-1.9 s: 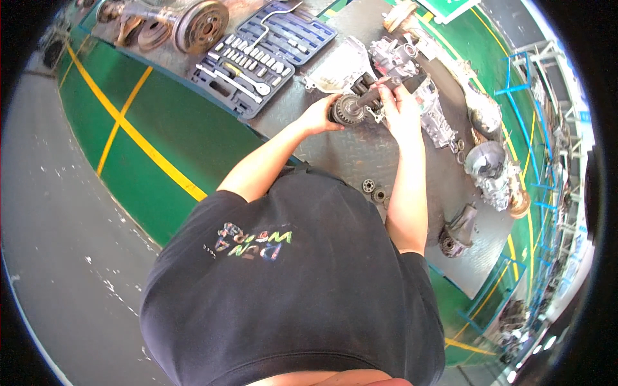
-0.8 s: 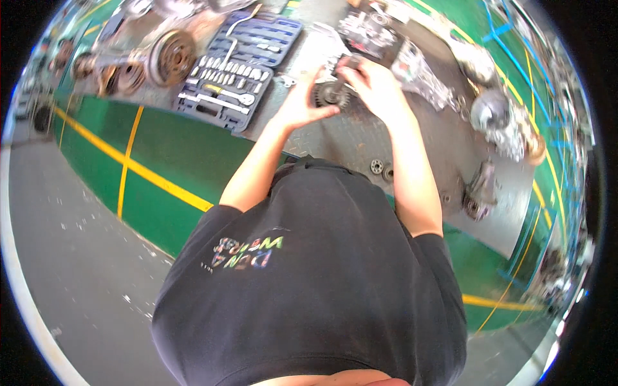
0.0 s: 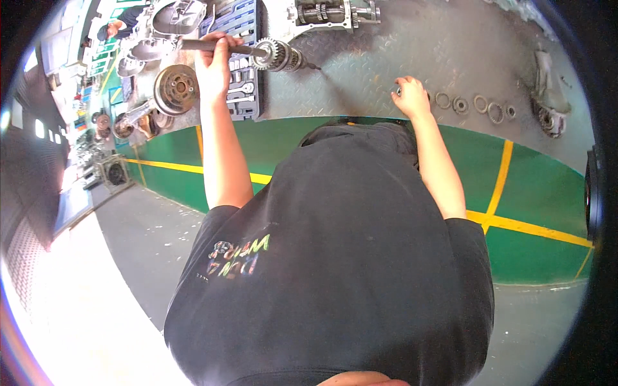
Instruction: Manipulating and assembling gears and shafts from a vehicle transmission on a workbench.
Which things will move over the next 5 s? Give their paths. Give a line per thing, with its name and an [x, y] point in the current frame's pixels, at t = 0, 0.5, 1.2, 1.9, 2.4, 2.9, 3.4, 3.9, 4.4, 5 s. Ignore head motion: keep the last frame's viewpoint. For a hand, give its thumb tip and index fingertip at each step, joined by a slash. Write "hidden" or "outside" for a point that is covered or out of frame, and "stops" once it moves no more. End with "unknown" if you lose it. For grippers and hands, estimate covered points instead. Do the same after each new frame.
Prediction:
transmission shaft with stacked gears: [259, 53] [258, 64] [263, 70] [265, 73] [278, 33] [276, 22] [275, 48] [273, 49] [266, 56] [259, 60]
steel ball bearing: [399, 93] [404, 96] [404, 94] [185, 77] [207, 36] [238, 36] [242, 45] [257, 56] [253, 59] [239, 63]
left hand: [223, 42]/[223, 36] [206, 66]/[201, 61] [214, 78]/[205, 72] [217, 71]/[248, 24] [250, 32]/[261, 4] [257, 27]/[267, 4] [291, 50]/[261, 21] [288, 53]/[271, 30] [252, 47]/[254, 39] [252, 55]/[250, 46]
right hand: [394, 93]/[398, 83] [401, 104]/[401, 89] [405, 106]/[404, 90] [238, 66]/[216, 40] [259, 33]/[248, 3] [278, 42]/[269, 10] [258, 25]/[269, 15] [252, 36]/[262, 25] [432, 91]/[440, 77] [416, 107]/[424, 85]

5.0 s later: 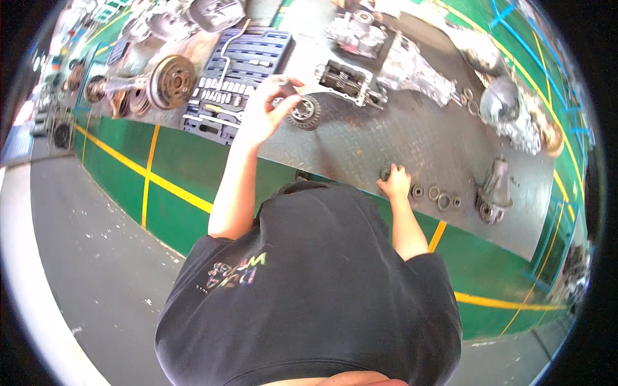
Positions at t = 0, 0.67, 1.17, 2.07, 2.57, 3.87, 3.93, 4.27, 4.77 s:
transmission shaft with stacked gears: [300, 107] [296, 114] [301, 89] [307, 98] [297, 101] [296, 105] [296, 105] [305, 93] [303, 91]
small toothed gear: [386, 176] [282, 93] [295, 96] [306, 106] [302, 112] [294, 110] [295, 110] [297, 106] [300, 100]
steel spacer ring: [406, 183] [406, 183] [406, 183] [406, 183] [406, 183] [377, 126] [360, 107] [270, 79] [294, 95]
left hand: [296, 100]/[298, 91] [300, 104]/[285, 68] [317, 106]/[298, 72] [324, 118]/[307, 91] [298, 97]/[298, 83] [296, 97]/[295, 84] [297, 97]/[296, 84] [309, 98]/[306, 84] [305, 110]/[296, 80]
right hand: [381, 182]/[394, 165] [286, 109]/[291, 72] [297, 101]/[303, 83] [304, 95]/[308, 84] [306, 101]/[313, 84] [374, 136]/[382, 119] [362, 119]/[369, 97] [294, 90]/[293, 58] [301, 80]/[307, 70]

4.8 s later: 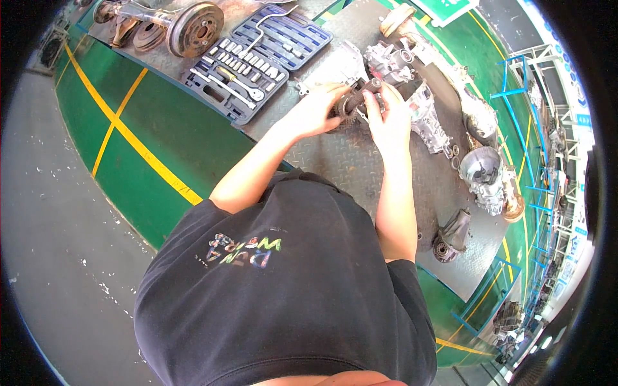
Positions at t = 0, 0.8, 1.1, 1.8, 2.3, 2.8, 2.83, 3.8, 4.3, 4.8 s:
transmission shaft with stacked gears: [354, 101] [351, 112] [348, 112] [350, 112] [353, 113] [351, 118] [350, 117] [346, 110] [340, 113] [339, 115]
small toothed gear: [348, 107] [344, 116] [341, 115] [343, 114] [348, 114] [352, 120] [350, 120] hidden hidden hidden
steel spacer ring: [351, 102] [348, 113] [345, 111] [349, 111] [354, 113] [384, 131] [384, 133] hidden hidden hidden
dark splined gear hub: [395, 218] [395, 218] [395, 218] [395, 218] [395, 218] [395, 218] [395, 218] [417, 122] [378, 89] [358, 98]
left hand: [342, 117]/[347, 87] [345, 125]/[348, 100] [344, 125]/[347, 99] [344, 126]/[343, 100] [343, 127]/[343, 97] [349, 106]/[352, 97] [348, 106]/[352, 96] [348, 105]/[351, 90] [346, 109]/[347, 68] [348, 112]/[346, 67]
right hand: [366, 93]/[373, 87] [374, 102]/[376, 96] [372, 102]/[375, 95] [371, 102]/[377, 97] [370, 104]/[376, 99] [381, 144]/[389, 137] [384, 155]/[391, 150] [389, 128]/[405, 101] [360, 100]/[379, 63] [352, 111]/[360, 76]

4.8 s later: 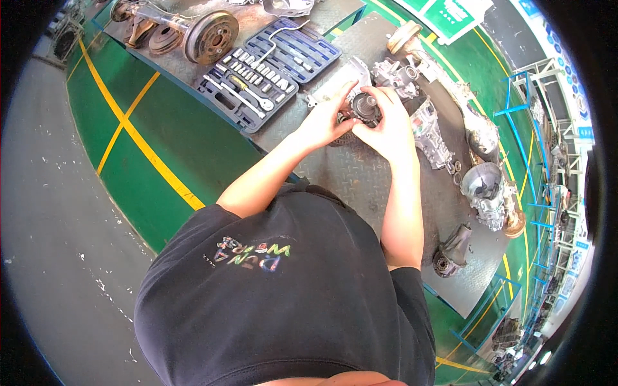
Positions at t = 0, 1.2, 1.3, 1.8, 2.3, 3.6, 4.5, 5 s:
transmission shaft with stacked gears: [347, 127] [354, 118] [355, 118] [354, 126] [347, 121] [368, 123] [347, 123] [341, 117]
dark splined gear hub: [365, 108] [349, 121] [350, 121] [382, 132] [395, 137] [361, 120] [379, 132] [383, 131]
flat metal ring: [411, 237] [411, 237] [411, 237] [411, 237] [403, 234] [365, 118] hidden hidden
left hand: [355, 125]/[355, 82] [353, 140]/[347, 109] [354, 140]/[348, 108] [361, 118]/[359, 113] [346, 102]/[350, 98] [367, 138]/[371, 104] [344, 118]/[349, 107] [336, 106]/[341, 97]
right hand: [359, 123]/[368, 90] [365, 109]/[367, 101] [365, 109]/[368, 101] [373, 141]/[378, 132] [395, 239]/[401, 230] [367, 123]/[374, 116] [372, 164]/[382, 154] [399, 240]/[407, 256]

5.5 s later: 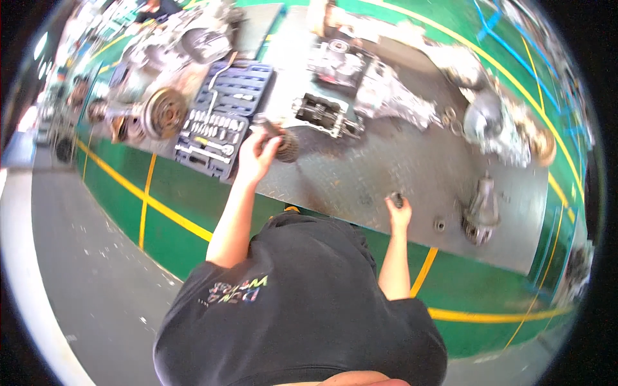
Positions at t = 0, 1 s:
large metal ring: [397, 200] [246, 138]
left hand: [276, 140]/[279, 132] [287, 153]/[268, 114]
right hand: [386, 198]/[396, 196] [264, 145]/[263, 118]

